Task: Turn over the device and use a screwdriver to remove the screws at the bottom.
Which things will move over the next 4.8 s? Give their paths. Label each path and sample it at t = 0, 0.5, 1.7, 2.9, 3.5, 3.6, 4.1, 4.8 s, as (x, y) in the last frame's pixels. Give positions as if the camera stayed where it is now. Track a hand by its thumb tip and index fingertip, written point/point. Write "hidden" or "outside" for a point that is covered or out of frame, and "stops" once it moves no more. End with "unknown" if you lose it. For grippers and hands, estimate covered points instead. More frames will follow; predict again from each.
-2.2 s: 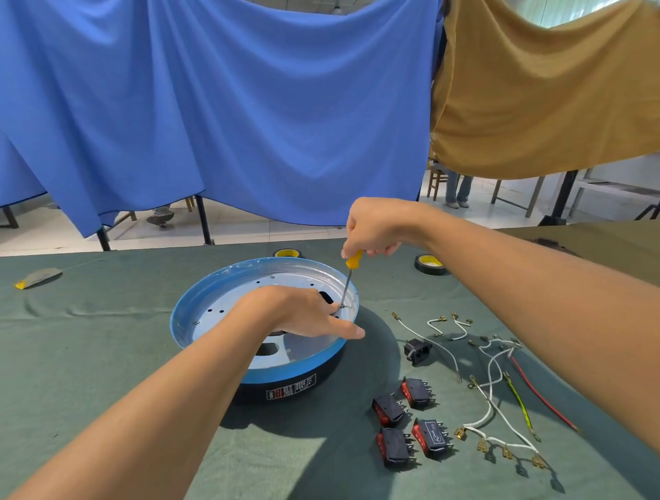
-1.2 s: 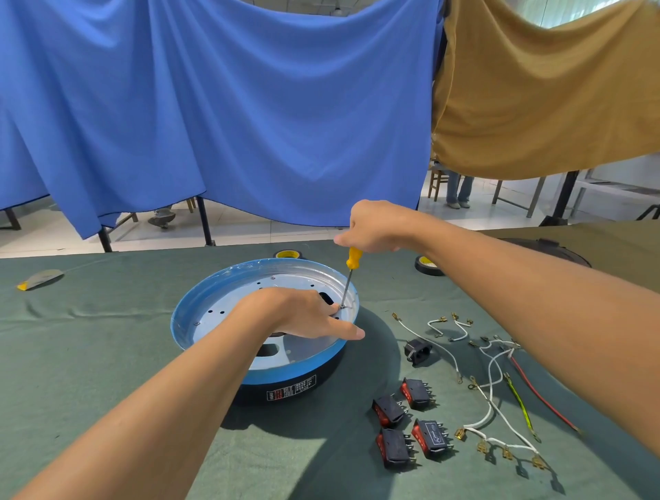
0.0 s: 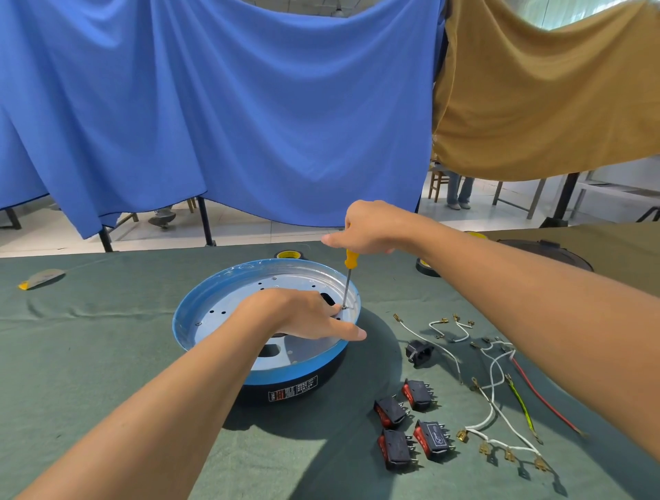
left hand: (367, 326)/(344, 306) (367, 326)/(344, 306) (367, 329)/(343, 306) (367, 328)/(343, 305) (367, 327)/(343, 305) (367, 327)/(343, 305) (367, 326)/(344, 306) (332, 303)/(328, 289)
right hand: (329, 238)/(360, 244) (344, 247)/(360, 254) (314, 249)/(355, 254) (334, 244)/(364, 257) (341, 256)/(359, 255) (342, 264)/(347, 261) (344, 265)/(360, 264) (337, 256)/(348, 252)

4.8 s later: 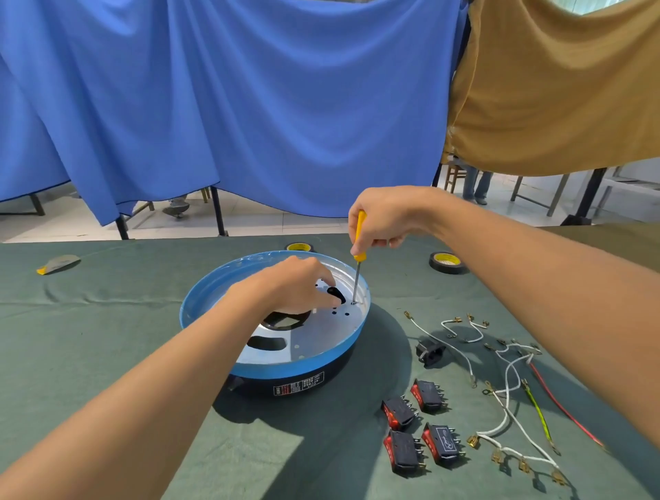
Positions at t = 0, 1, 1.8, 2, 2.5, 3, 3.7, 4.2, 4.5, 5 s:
yellow-handled screwdriver: (360, 256) (358, 258) (356, 257) (359, 257) (357, 256) (360, 256) (359, 256) (363, 257) (370, 254) (383, 224)
left hand: (340, 298)/(337, 284) (345, 301)/(342, 288) (329, 296)/(339, 282) (330, 298)/(339, 282) (330, 296)/(340, 279) (331, 296)/(340, 280) (334, 296)/(343, 279) (352, 298)/(359, 300) (357, 293)/(358, 295) (362, 278)/(355, 277)
right hand: (348, 249)/(358, 246) (346, 258)/(351, 251) (344, 246)/(362, 247) (340, 236)/(371, 238) (346, 238)/(361, 240) (345, 236)/(365, 238) (348, 236)/(352, 241) (354, 240)/(354, 242) (362, 240)/(363, 241) (380, 208)/(394, 212)

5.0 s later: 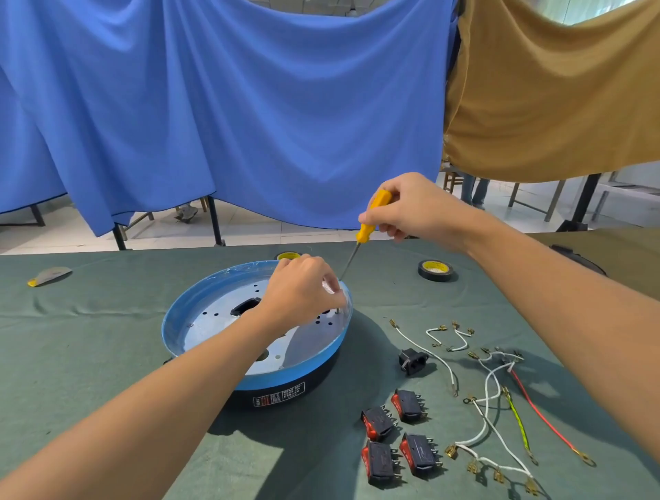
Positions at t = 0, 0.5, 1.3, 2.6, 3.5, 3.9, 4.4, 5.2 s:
yellow-handled screwdriver: (363, 235) (404, 285) (386, 313) (329, 251) (332, 238) (329, 256) (328, 286) (371, 282)
round blue and black appliance: (258, 330) (258, 330) (258, 331) (244, 329) (242, 324) (241, 326) (243, 327) (246, 336)
long metal screw: hidden (342, 284) hidden (362, 326) stops
left hand: (345, 288)/(339, 286) (334, 263)/(333, 268) (298, 290)/(291, 288) (307, 370)/(296, 315) (302, 367)/(291, 311) (305, 366)/(291, 311) (307, 366)/(294, 313) (314, 360)/(297, 335)
right hand: (359, 219)/(373, 223) (352, 274)/(351, 273) (372, 312)/(369, 308) (307, 224)/(322, 233) (314, 207)/(327, 216) (306, 235)/(323, 240) (304, 271)/(335, 275) (343, 284)/(371, 295)

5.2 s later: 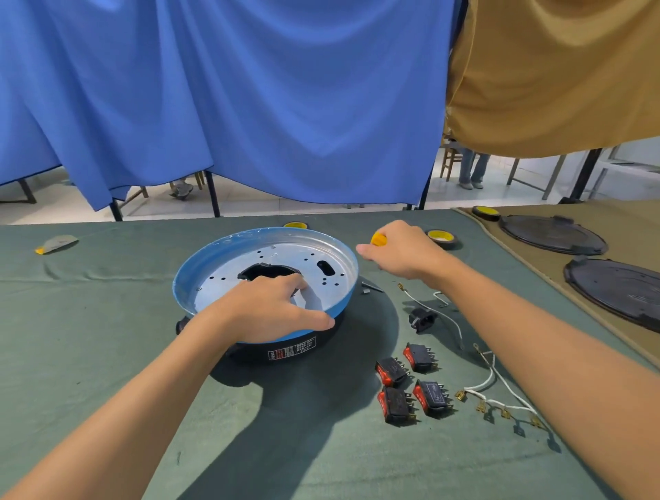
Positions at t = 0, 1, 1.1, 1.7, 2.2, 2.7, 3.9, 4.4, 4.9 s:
yellow-handled screwdriver: (384, 244) (376, 287) (383, 295) (350, 267) (351, 261) (337, 256) (344, 255) (367, 208) (340, 236)
round blue and black appliance: (266, 292) (256, 302) (254, 304) (251, 325) (255, 332) (259, 340) stops
left hand: (332, 315)/(312, 295) (285, 303)/(267, 316) (285, 305)/(267, 314) (302, 304)/(277, 316) (284, 295)/(272, 314) (289, 315)/(288, 326) (294, 314)/(288, 328) (280, 319)/(273, 340) (289, 326)/(300, 332)
right hand: (356, 246)/(384, 257) (341, 283)/(352, 290) (344, 295)/(354, 296) (354, 282)/(353, 280) (346, 278)/(359, 273) (335, 266)/(340, 274) (326, 260)/(348, 275) (356, 138)/(354, 191) (322, 186)/(343, 234)

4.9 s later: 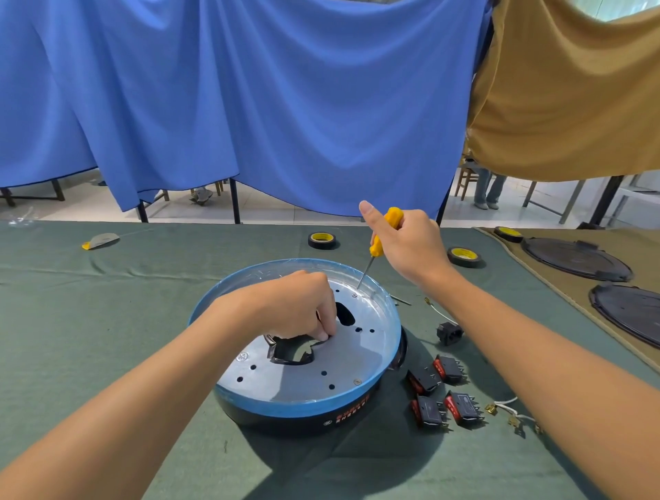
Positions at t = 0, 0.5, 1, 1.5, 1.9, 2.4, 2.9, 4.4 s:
yellow-handled screwdriver: (376, 248) (370, 253) (366, 253) (360, 253) (363, 253) (367, 256) (351, 255) (364, 257)
left hand: (325, 331)/(335, 337) (324, 342)/(334, 344) (325, 335)/(336, 338) (364, 328)/(352, 292) (364, 319)/(351, 299) (362, 315)/(353, 295) (357, 313)/(353, 294) (352, 309)/(352, 302)
right hand: (364, 201)/(378, 246) (355, 208)/(372, 251) (352, 221)/(375, 251) (330, 227)/(376, 234) (358, 235)/(378, 247) (361, 252)/(379, 252) (352, 249)/(343, 260) (344, 243)/(375, 249)

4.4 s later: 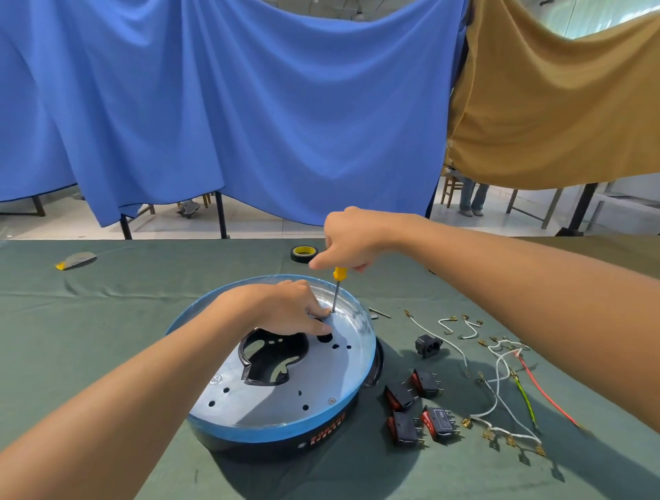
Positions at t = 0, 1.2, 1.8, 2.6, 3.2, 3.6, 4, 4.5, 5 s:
right hand: (319, 259)/(350, 265) (313, 258)/(346, 258) (313, 248)/(351, 254) (314, 246)/(348, 246) (328, 252)/(340, 253) (324, 251)/(340, 252) (320, 245)/(347, 246) (331, 244)/(346, 240) (330, 240)/(347, 239)

